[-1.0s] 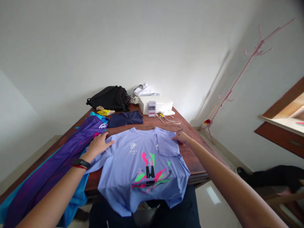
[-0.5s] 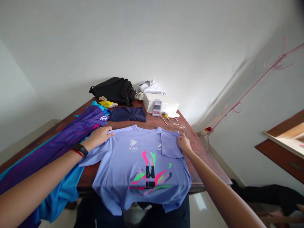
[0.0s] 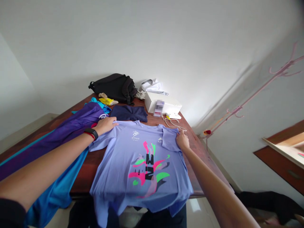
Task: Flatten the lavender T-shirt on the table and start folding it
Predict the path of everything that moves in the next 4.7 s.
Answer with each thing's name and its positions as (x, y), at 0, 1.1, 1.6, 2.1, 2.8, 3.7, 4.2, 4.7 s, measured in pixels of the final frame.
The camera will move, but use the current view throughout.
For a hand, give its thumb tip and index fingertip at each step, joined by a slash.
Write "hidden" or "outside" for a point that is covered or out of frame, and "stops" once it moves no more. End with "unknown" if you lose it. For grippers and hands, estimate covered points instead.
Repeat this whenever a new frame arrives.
left hand: (118, 123)/(114, 123) (120, 120)/(120, 116) (130, 141)/(134, 132) (130, 141)/(133, 135) (128, 139)/(134, 136) stops
right hand: (178, 134)/(179, 132) (134, 142)/(130, 138) (135, 142)/(132, 142) (135, 142)/(132, 143) (136, 142)/(133, 144) stops

